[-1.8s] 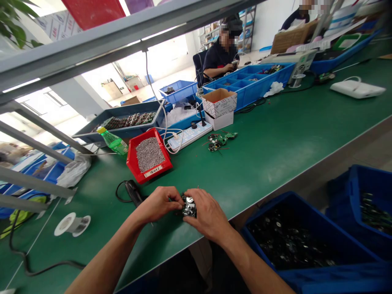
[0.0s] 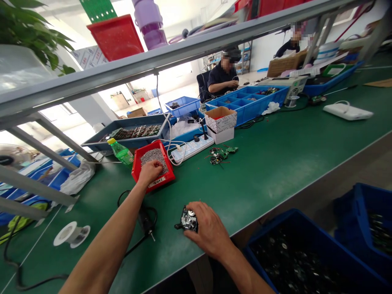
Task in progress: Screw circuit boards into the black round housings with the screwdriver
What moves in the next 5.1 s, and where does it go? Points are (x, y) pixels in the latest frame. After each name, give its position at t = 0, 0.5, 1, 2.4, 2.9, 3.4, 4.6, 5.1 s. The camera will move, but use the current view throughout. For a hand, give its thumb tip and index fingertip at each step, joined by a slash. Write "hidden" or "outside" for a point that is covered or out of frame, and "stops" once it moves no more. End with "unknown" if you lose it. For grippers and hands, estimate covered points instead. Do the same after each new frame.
left hand: (161, 168)/(162, 167) (164, 167)/(164, 167) (162, 166)/(162, 167) (190, 217)/(187, 215) unknown

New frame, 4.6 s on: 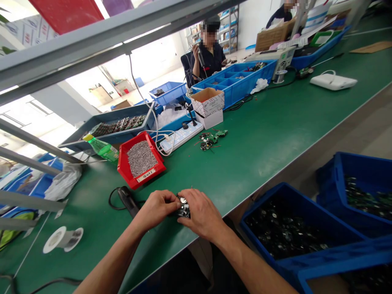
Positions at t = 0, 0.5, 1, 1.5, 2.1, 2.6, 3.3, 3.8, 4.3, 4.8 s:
black electric screwdriver: (129, 203) (129, 203) (123, 205) (115, 177) (131, 177) (126, 178) (134, 173) (126, 175) (126, 176) (134, 180)
left hand: (180, 205)/(179, 208) (167, 197)/(161, 197) (128, 200)/(128, 197) (124, 189)/(141, 174) (116, 196)/(153, 178) (111, 200)/(152, 178) (123, 195)/(159, 180) (112, 204)/(156, 180) (114, 203)/(156, 180) (119, 208)/(161, 184)
right hand: (181, 221)/(179, 199) (181, 217)/(179, 196) (182, 213)/(181, 192) stops

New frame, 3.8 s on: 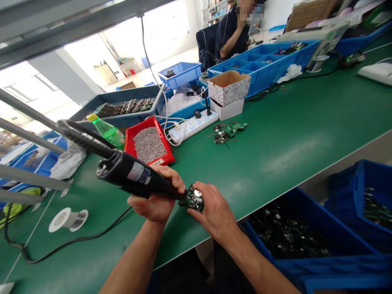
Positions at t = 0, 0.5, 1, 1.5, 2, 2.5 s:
black electric screwdriver: (141, 177) (141, 179) (153, 184) (143, 183) (157, 182) (169, 179)
left hand: (118, 208)/(171, 177) (121, 207)/(172, 178) (128, 214)/(177, 182) (121, 212)/(175, 179) (134, 209)/(181, 180) (143, 204)/(184, 179)

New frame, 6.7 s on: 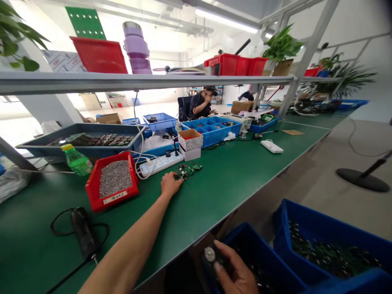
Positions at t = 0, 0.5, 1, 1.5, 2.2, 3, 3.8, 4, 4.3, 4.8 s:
black round housing: hidden (164, 222) (159, 223) (152, 223) (152, 223) (163, 225) stops
small green circuit board with wires: (179, 176) (151, 195) (139, 229) (144, 242) (139, 250) (152, 229) (165, 227) stops
small green circuit board with wires: (185, 174) (170, 189) stops
left hand: (181, 180)/(177, 176) (156, 199)/(149, 194) (141, 235)/(132, 230) (132, 258)/(137, 235) (125, 264)/(127, 264) (145, 237)/(150, 229) (161, 233)/(164, 230) (162, 232)/(164, 230) stops

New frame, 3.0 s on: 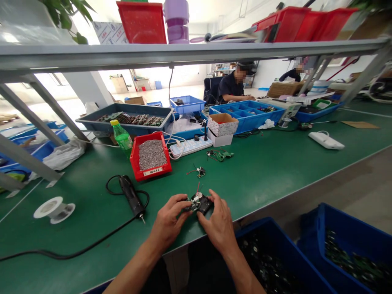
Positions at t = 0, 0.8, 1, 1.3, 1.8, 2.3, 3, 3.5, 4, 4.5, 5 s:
black round housing: (202, 203) (202, 204) (203, 203) (203, 202) (203, 203) (199, 207) (190, 211) (185, 208) stops
small green circuit board with wires: (194, 205) (203, 206) (203, 205) (203, 204) (203, 205) (198, 210) (188, 214) (182, 210) stops
left hand: (187, 210)/(192, 205) (200, 210)/(203, 208) (201, 209)/(204, 208) (203, 209)/(204, 207) (204, 209)/(205, 207) (193, 214)/(197, 210) (178, 221)/(182, 219) (164, 174)/(163, 169) (161, 156)/(160, 157) (171, 182)/(168, 182) (177, 207)/(177, 209)
right hand: (202, 211)/(210, 191) (204, 213)/(212, 191) (205, 213)/(213, 191) (205, 214)/(212, 191) (205, 214)/(213, 191) (197, 215)/(205, 197) (190, 222)/(186, 214) (187, 219)/(181, 210) (187, 220)/(180, 206) (187, 218)/(183, 195) (187, 218)/(184, 195)

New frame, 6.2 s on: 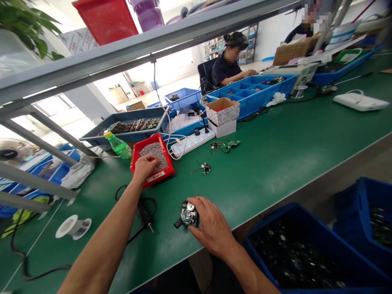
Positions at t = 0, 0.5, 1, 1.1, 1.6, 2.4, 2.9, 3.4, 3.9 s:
left hand: (159, 160)/(158, 161) (181, 216)/(182, 218) (179, 215)/(181, 220) (179, 215)/(181, 220) (183, 215)/(184, 218) (161, 162)/(161, 163) (161, 162)/(161, 162) (161, 162)/(161, 162) (153, 157)/(154, 158)

